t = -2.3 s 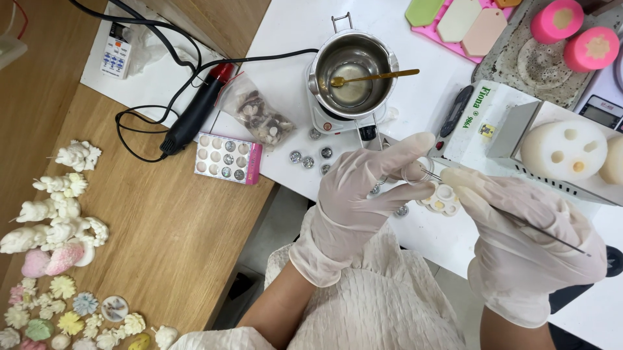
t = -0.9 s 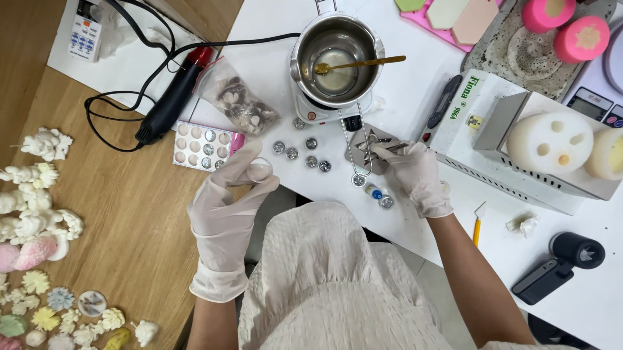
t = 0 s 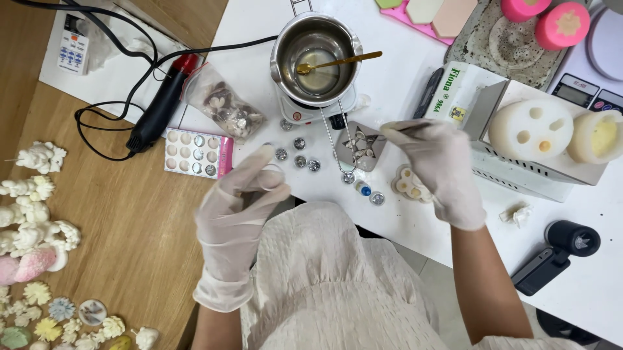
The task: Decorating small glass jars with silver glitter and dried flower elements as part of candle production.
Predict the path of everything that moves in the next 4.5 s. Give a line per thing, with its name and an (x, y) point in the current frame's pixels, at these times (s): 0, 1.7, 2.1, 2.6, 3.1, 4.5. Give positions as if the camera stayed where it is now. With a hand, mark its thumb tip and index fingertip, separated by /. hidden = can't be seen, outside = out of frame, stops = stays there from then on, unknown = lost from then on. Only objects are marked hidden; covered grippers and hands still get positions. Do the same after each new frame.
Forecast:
metal tweezers: (409, 128) hidden (410, 145) (371, 138) hidden (454, 208)
small clear round lid: (271, 177) (386, 169) (241, 169) (232, 179) (232, 178) hidden
left hand: (286, 191)/(265, 156) (391, 188)/(386, 169) (263, 173)/(238, 155) (249, 186)/(223, 166) (249, 185)/(223, 165) (347, 207)/(350, 185)

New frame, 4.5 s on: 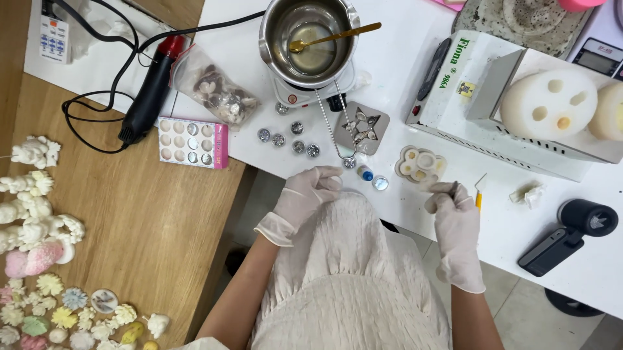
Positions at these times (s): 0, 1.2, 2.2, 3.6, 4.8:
metal tweezers: (450, 192) (417, 184) hidden hidden hidden
small jar of silver glitter: (349, 161) (349, 161) (337, 174) hidden hidden
left hand: (336, 195)/(339, 171) (343, 184)/(333, 158) (332, 177)/(336, 158) (334, 176)/(335, 165) (332, 158)/(331, 158)
right hand: (441, 196)/(430, 189) (382, 190)/(385, 183) (334, 187)/(343, 171) (338, 180)/(339, 170) (341, 171)/(343, 165)

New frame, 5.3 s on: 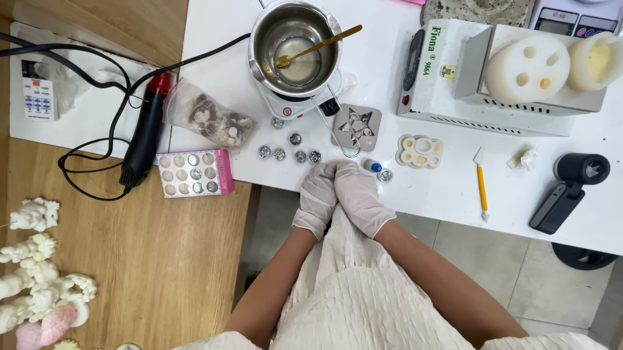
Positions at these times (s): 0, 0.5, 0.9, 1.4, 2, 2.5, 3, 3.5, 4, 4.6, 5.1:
metal tweezers: hidden (337, 184) (362, 241) (364, 259) hidden hidden (464, 210) (451, 213) (428, 203) (379, 206) (308, 210)
small clear round lid: hidden hidden hidden hidden (401, 206) (413, 207) (407, 207) (412, 183) (422, 195) (413, 186) (413, 186)
small jar of silver glitter: hidden (347, 181) (360, 226) (357, 240) (401, 208) (412, 208) (407, 209) (412, 183) (423, 196) (413, 187) (413, 187)
small jar of silver glitter: (265, 153) (265, 153) (265, 153) (265, 153) (265, 153) (265, 153) (265, 153) (265, 153) (265, 153) (261, 165) (299, 195)
small clear round lid: (265, 152) (265, 152) (265, 152) (265, 152) (265, 152) (265, 152) (265, 152) (265, 152) (265, 152) (261, 164) (299, 193)
left hand: (331, 172)/(330, 170) (334, 202)/(330, 173) (345, 215)/(361, 207) (343, 227)/(367, 229) (370, 197)/(411, 187) (378, 196)/(413, 200) (376, 195)/(424, 197) (382, 175)/(406, 181) (249, 182)/(236, 165) (273, 170)/(251, 160) (311, 203)/(287, 179)
right hand: (337, 171)/(334, 172) (340, 193)/(351, 179) (351, 244)/(349, 209) (390, 258)/(364, 229) (412, 230)/(443, 152) (415, 233)/(416, 172) (429, 233)/(442, 186) (400, 211)/(414, 161) (416, 203)/(426, 186) (412, 200)/(423, 185) (290, 216)/(301, 175)

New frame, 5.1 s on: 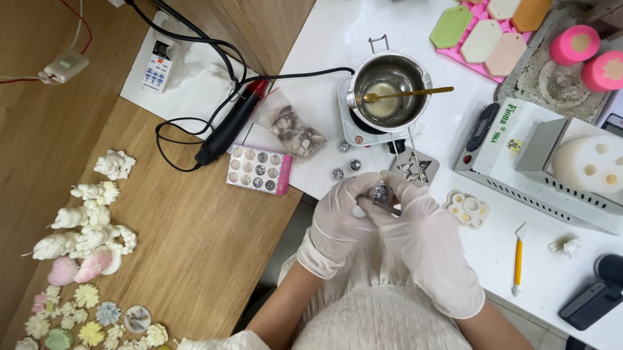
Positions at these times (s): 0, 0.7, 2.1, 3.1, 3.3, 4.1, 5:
metal tweezers: (386, 207) (410, 255) hidden hidden hidden (430, 221) hidden
small jar of silver glitter: (379, 193) (399, 233) (410, 202) (395, 186) (399, 186) (393, 190) (404, 226)
small clear round lid: (379, 192) (398, 233) (409, 202) (407, 208) (407, 206) hidden hidden
left hand: (383, 206)/(372, 178) (397, 210)/(420, 225) (416, 217)/(417, 195) (382, 163)/(399, 204) (386, 160)/(403, 202) (387, 168)/(399, 206) (406, 212)/(410, 231)
right hand: (371, 207)/(387, 177) (387, 245)/(406, 222) (409, 217)/(427, 174) (415, 213)/(404, 213) (414, 207)/(404, 207) (415, 218)/(409, 226) (417, 237)/(440, 219)

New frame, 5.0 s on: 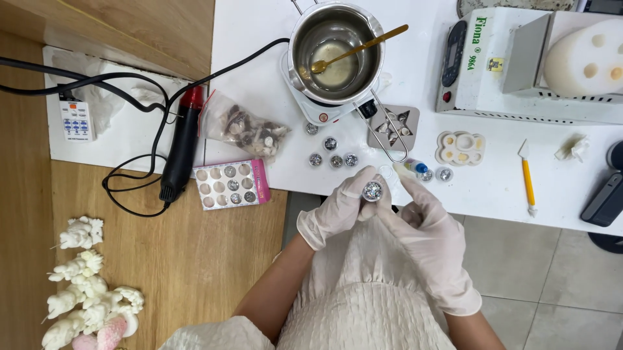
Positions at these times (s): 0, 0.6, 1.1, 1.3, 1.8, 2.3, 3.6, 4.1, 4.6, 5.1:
metal tweezers: hidden hidden hidden hidden (498, 221) (593, 218) hidden hidden hidden outside
small jar of silver glitter: (372, 192) (372, 181) (357, 163) stops
small clear round lid: hidden hidden (384, 163) (387, 165) (392, 171) (400, 179) (603, 273) (587, 259) (580, 243) (533, 176)
left hand: (368, 178)/(379, 196) (341, 182)/(354, 182) (318, 194)/(331, 197) (340, 184)/(333, 168) (386, 169)/(383, 149) (418, 185)/(409, 166) (594, 293)/(619, 251) (581, 277)/(619, 257) (565, 269)/(597, 240) (525, 208)/(519, 151)
right hand: (384, 205)/(403, 175) (367, 192)/(375, 168) (353, 170)/(363, 151) (364, 175)/(379, 149) (492, 208)/(474, 198) (570, 199)/(566, 197) unknown

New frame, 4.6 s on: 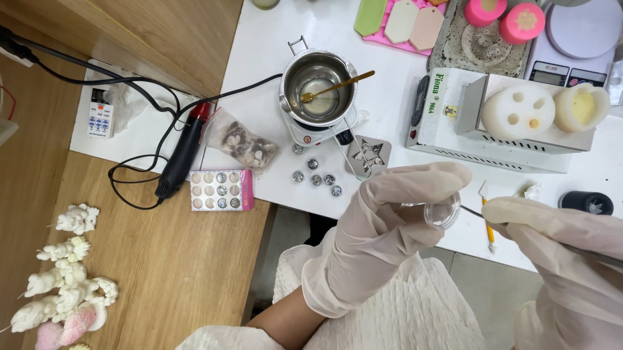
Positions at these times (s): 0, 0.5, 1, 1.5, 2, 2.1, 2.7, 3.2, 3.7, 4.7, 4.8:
metal tweezers: hidden (520, 192) (469, 126) (460, 117) (472, 121) (478, 119) (370, 141) (361, 138) (364, 140) (434, 159) (431, 156)
small clear round lid: (442, 210) (420, 169) (404, 134) (398, 131) (393, 128) (385, 126) (282, 137) (276, 146) (288, 144) (376, 148) (376, 148)
left hand: (438, 234)/(448, 205) (414, 190)/(415, 154) (410, 147)/(404, 116) (405, 144)/(396, 114) (400, 141)/(390, 114) (396, 139)/(387, 114) (265, 141)/(278, 120) (260, 148)/(273, 126) (272, 147)/(285, 125) (360, 153)/(373, 127) (363, 154)/(373, 127)

